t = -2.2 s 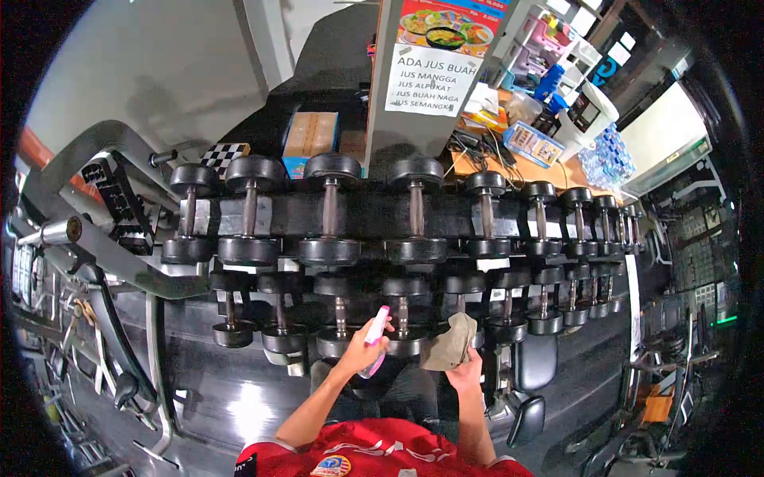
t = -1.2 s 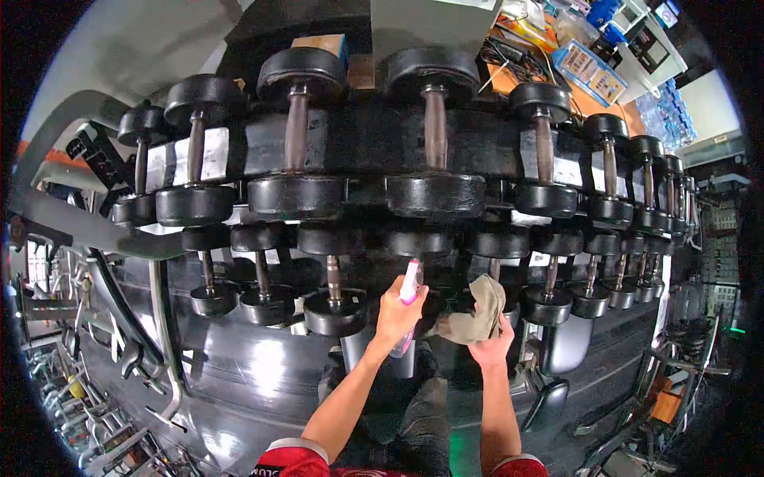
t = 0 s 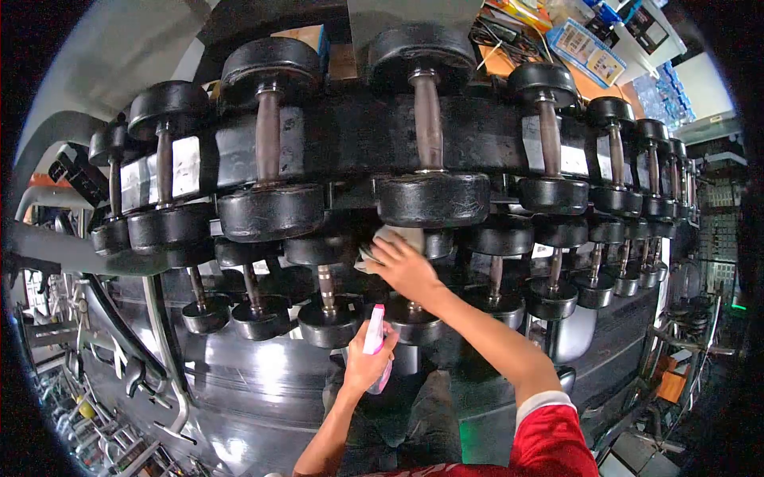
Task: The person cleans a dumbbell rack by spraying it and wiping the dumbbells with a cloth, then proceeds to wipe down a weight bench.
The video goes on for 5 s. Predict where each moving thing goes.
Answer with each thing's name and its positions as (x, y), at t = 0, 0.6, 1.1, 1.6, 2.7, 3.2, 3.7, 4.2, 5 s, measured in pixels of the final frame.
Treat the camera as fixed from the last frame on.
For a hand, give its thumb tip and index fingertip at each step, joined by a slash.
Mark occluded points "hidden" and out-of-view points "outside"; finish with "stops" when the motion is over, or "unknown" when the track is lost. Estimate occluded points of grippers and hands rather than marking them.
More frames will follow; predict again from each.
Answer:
white and pink spray bottle: (376, 347) (376, 350) (373, 353) (366, 361) (364, 378) (352, 387) (366, 381) (374, 379) (387, 372)
beige cleaning cloth: (394, 247) (454, 236) hidden hidden (442, 264) (372, 277) (466, 279) (409, 293) (409, 277)
left hand: (396, 333)/(388, 330) (397, 340)/(389, 335) (394, 342)/(386, 335) (385, 350)/(376, 343) (381, 370)/(375, 362) (369, 378)/(363, 370) (387, 375)/(380, 366) (395, 370)/(387, 362) (407, 364)/(398, 358)
right hand: (392, 269)/(379, 258) (453, 244)/(458, 230) (439, 200)/(444, 194) (435, 191)/(434, 179) (449, 254)/(445, 247) (385, 262)/(373, 260) (482, 278)/(476, 265) (428, 294)/(429, 279) (411, 296)/(399, 279)

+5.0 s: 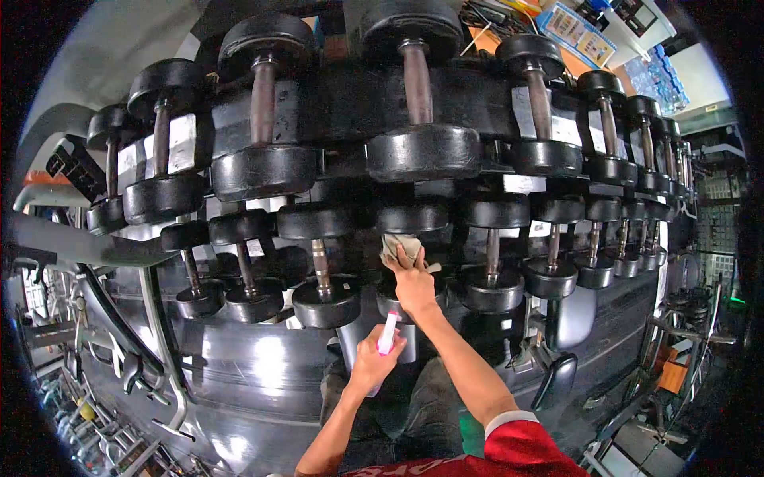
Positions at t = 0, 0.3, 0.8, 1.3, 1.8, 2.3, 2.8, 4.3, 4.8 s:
white and pink spray bottle: (383, 349) (366, 357) (356, 364) (355, 369) (354, 377) (360, 378) (350, 381) (361, 383) (367, 387)
beige cleaning cloth: (405, 253) (405, 278) (388, 273) (446, 268) (415, 288) (403, 281) (410, 305) (419, 302) (379, 285)
left hand: (404, 341)/(394, 335) (387, 348)/(379, 342) (375, 354)/(367, 347) (375, 360)/(367, 352) (374, 367)/(366, 359) (380, 369)/(371, 361) (369, 372)/(361, 364) (378, 376)/(372, 369) (383, 377)/(377, 371)
right hand: (407, 272)/(394, 254) (423, 281)/(415, 273) (377, 289)/(371, 284) (435, 274)/(433, 270) (411, 305)/(403, 297) (391, 299)/(381, 293) (408, 331)/(393, 323) (423, 326)/(412, 311) (377, 328)/(375, 317)

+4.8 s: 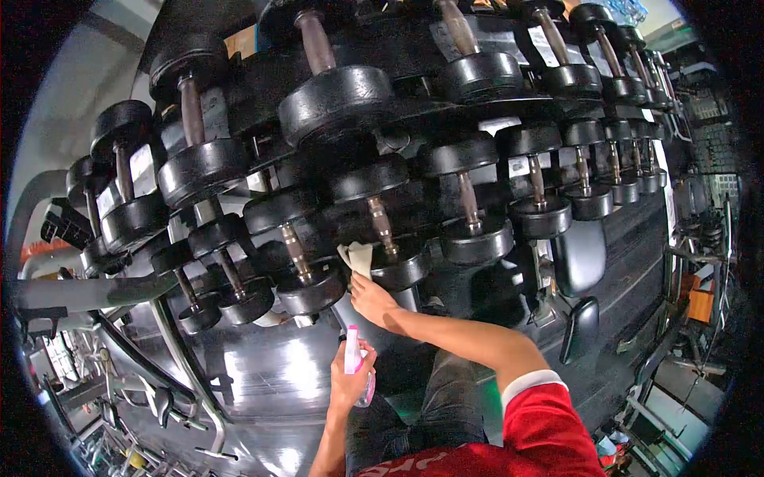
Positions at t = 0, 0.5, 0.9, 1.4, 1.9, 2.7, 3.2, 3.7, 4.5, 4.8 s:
white and pink spray bottle: (357, 365) (364, 365) (368, 369) (367, 375) (355, 388) (358, 405) (358, 411) (348, 411) (415, 468) outside
beige cleaning cloth: (358, 260) (413, 300) (419, 283) (410, 292) (400, 302) (428, 294) (348, 302) (414, 343) (530, 409) (543, 445)
left hand: (372, 353)/(365, 347) (379, 354)/(372, 347) (382, 358)/(376, 351) (384, 367)/(376, 360) (370, 381)/(362, 375) (374, 398)/(366, 391) (371, 402)/(364, 397) (361, 405)/(354, 398) (420, 458)/(414, 455) outside
right hand: (365, 304)/(362, 293) (428, 285)/(426, 275) (429, 272)/(427, 264) (406, 270)/(404, 266) (421, 290)/(408, 283) (449, 293)/(448, 277) (353, 318)/(354, 302) (433, 351)/(426, 334) (547, 410)/(540, 400) (554, 448)/(552, 436)

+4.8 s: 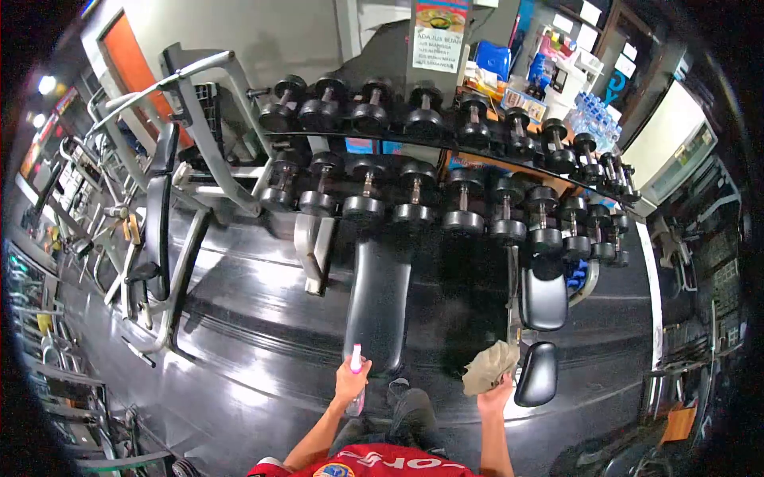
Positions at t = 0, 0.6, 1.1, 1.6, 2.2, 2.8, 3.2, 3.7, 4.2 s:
white and pink spray bottle: (356, 378) (332, 442) (328, 425) (348, 341) (362, 297) (341, 292) stops
beige cleaning cloth: (491, 366) (451, 434) (443, 425) (450, 354) (425, 250) (368, 235) (405, 238) (379, 238) (362, 234)
left hand: (369, 362)/(364, 363) (347, 429)/(342, 428) (344, 412)/(339, 410) (362, 324)/(357, 328) (372, 293)/(369, 293) (351, 292)/(348, 290) stops
right hand: (503, 372)/(501, 358) (471, 440)/(470, 424) (462, 432)/(459, 416) (474, 356)/(463, 341) (421, 252)/(426, 251) (361, 238)/(357, 231) (405, 246)/(404, 239) (385, 246)/(380, 240) (363, 241)/(358, 235)

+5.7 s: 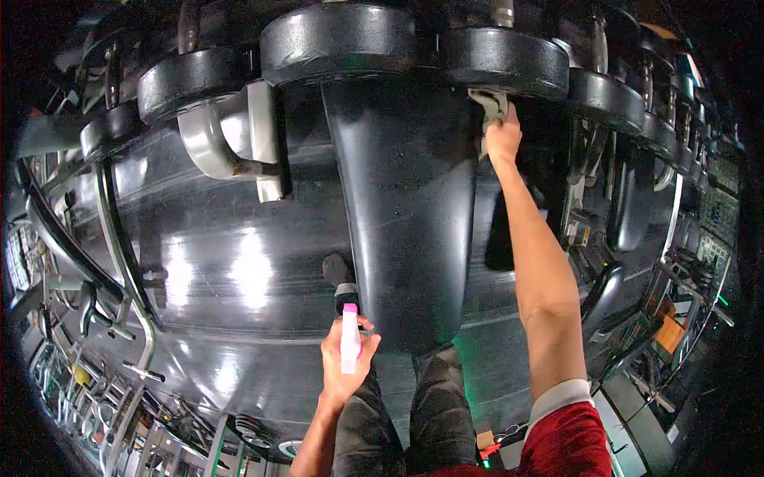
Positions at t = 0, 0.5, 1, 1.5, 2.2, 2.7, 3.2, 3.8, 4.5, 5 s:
white and pink spray bottle: (350, 343) (369, 342) (384, 341) (361, 342) (337, 345) (346, 349) (350, 352) (345, 361) (346, 361) (372, 361)
beige cleaning cloth: (491, 114) (447, 109) (448, 116) (456, 110) (443, 108) (411, 120) (329, 142) (388, 125) (447, 144) (400, 159)
left hand: (375, 336)/(363, 324) (394, 334)/(383, 322) (408, 334)/(398, 320) (386, 333)/(375, 322) (362, 335)/(349, 324) (373, 340)/(359, 327) (377, 347)/(363, 333) (372, 354)/(360, 341) (372, 354)/(359, 342) (398, 354)/(386, 341)
right hand: (494, 115)/(497, 100) (420, 116)/(422, 95) (457, 128)/(469, 118) (440, 121)/(454, 104) (436, 126)/(435, 109) (431, 138)/(412, 120) (326, 153)/(317, 148) (386, 141)/(373, 124) (445, 162)/(429, 144) (415, 178)/(391, 168)

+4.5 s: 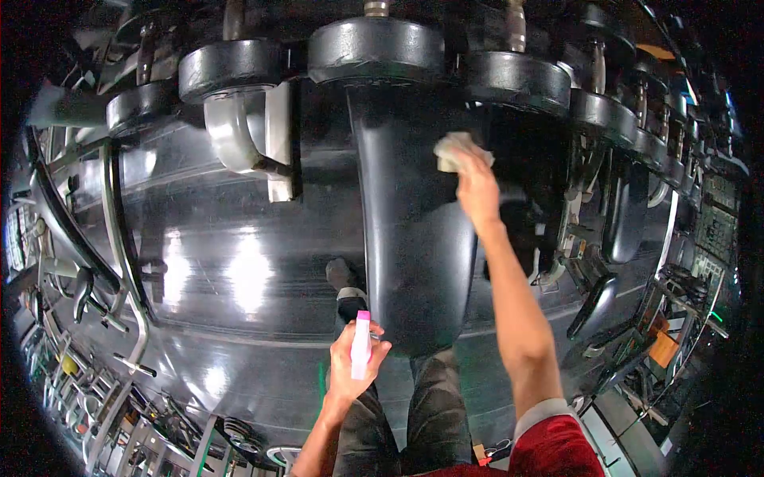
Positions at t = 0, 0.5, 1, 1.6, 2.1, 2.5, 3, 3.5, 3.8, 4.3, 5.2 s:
white and pink spray bottle: (361, 349) (386, 350) (383, 354) (382, 362) (390, 364) (399, 363) (396, 369) (398, 368) (395, 369) (388, 369) (414, 377)
beige cleaning cloth: (461, 153) (417, 164) (363, 175) (439, 179) (462, 188) (373, 192) (461, 201) (396, 214) (485, 204) (470, 227) (465, 249)
left hand: (385, 343)/(374, 331) (410, 344)/(400, 330) (410, 346)/(398, 333) (408, 357)/(399, 344) (416, 358)/(405, 346) (424, 358)/(415, 344) (422, 362)/(411, 350) (424, 358)/(414, 346) (422, 361)/(410, 348) (416, 361)/(406, 350) (437, 371)/(430, 361)
right hand: (458, 168)/(445, 151) (429, 183)/(408, 171) (356, 193)/(343, 187) (432, 194)/(413, 183) (460, 205)/(437, 195) (353, 216)/(346, 209) (467, 214)/(449, 203) (402, 232)/(389, 229) (493, 219)/(483, 203) (477, 247)/(468, 226) (472, 254)/(470, 239)

